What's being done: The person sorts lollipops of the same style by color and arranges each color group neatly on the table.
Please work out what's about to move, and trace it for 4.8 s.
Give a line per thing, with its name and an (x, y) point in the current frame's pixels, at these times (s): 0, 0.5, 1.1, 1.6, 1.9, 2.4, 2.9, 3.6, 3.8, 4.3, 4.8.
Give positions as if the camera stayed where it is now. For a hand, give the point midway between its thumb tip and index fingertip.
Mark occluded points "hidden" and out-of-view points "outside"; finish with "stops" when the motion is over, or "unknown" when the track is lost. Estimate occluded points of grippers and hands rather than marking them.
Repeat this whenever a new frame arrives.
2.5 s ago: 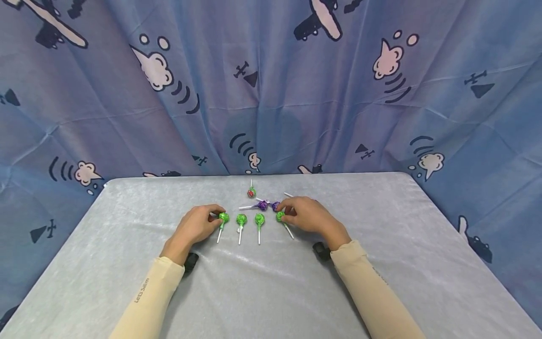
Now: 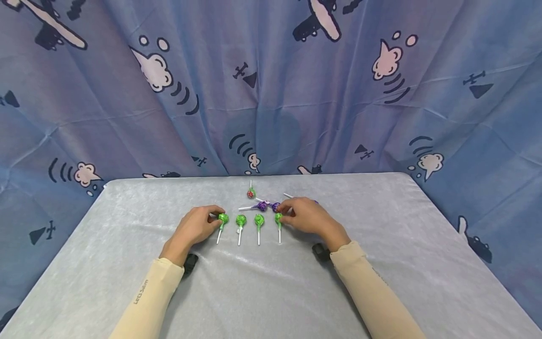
right hand: (287, 216) (286, 212) (280, 196) (268, 193) (263, 190) (260, 192) (259, 193) (260, 195) (260, 195) (259, 193) (263, 191)

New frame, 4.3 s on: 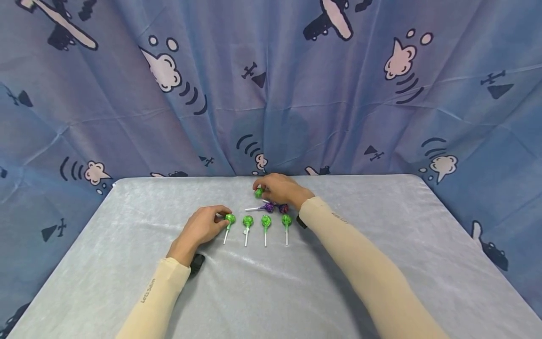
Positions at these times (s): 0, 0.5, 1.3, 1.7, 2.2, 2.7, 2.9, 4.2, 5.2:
green lollipop: (258, 193) (263, 190) (279, 205) (289, 209) (300, 215) (302, 218) stops
right hand: (266, 193) (270, 192) (287, 206) (297, 211) (308, 216) stops

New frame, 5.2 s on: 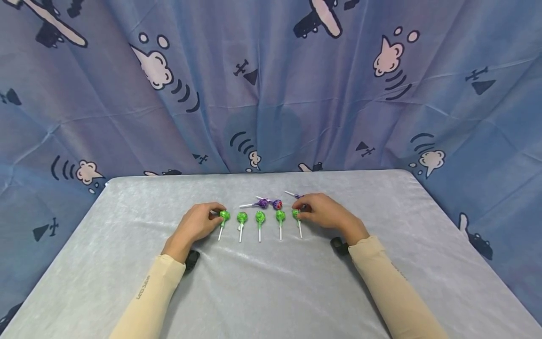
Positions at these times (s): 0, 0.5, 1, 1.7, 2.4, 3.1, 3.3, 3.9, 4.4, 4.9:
purple lollipop: hidden hidden (314, 202) (314, 200) (321, 201) (322, 201) (321, 201) (321, 201) (321, 201) (323, 196)
right hand: (303, 213) (307, 209) (323, 198) (323, 202) (331, 200) (331, 198) (332, 197) (331, 200) (331, 200) (333, 195)

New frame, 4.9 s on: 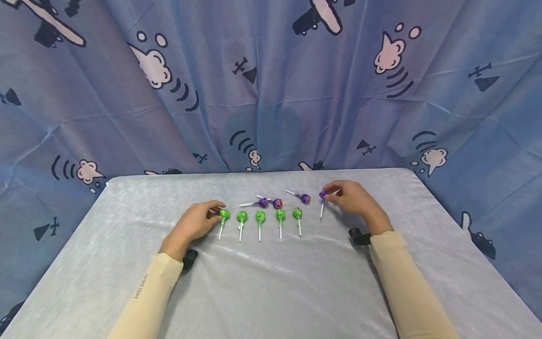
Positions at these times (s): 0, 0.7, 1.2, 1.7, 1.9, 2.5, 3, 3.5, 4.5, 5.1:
purple lollipop: (324, 195) (306, 197) (279, 207) (250, 219) (238, 224) (222, 237) (217, 242) stops
left hand: (234, 211) (233, 213) (233, 213) (233, 213) (233, 213) (232, 213) (232, 213) (227, 212) (230, 239) (228, 242)
right hand: (333, 193) (315, 195) (287, 207) (258, 219) (247, 224) (232, 238) (228, 243) (230, 241) (297, 194) (313, 196)

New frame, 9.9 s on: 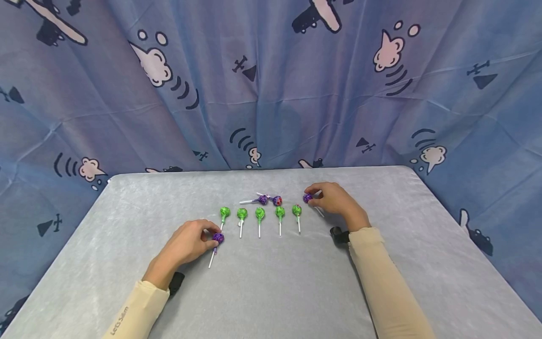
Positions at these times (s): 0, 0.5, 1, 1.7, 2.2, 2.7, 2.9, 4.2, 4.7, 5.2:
purple lollipop: (307, 198) (308, 198) (308, 195) (304, 194) (297, 195) (287, 198) (279, 202) (243, 235) (240, 239) (240, 240)
right hand: (316, 197) (316, 197) (316, 194) (312, 193) (306, 195) (295, 199) (289, 202) (252, 234) (250, 240) (250, 240)

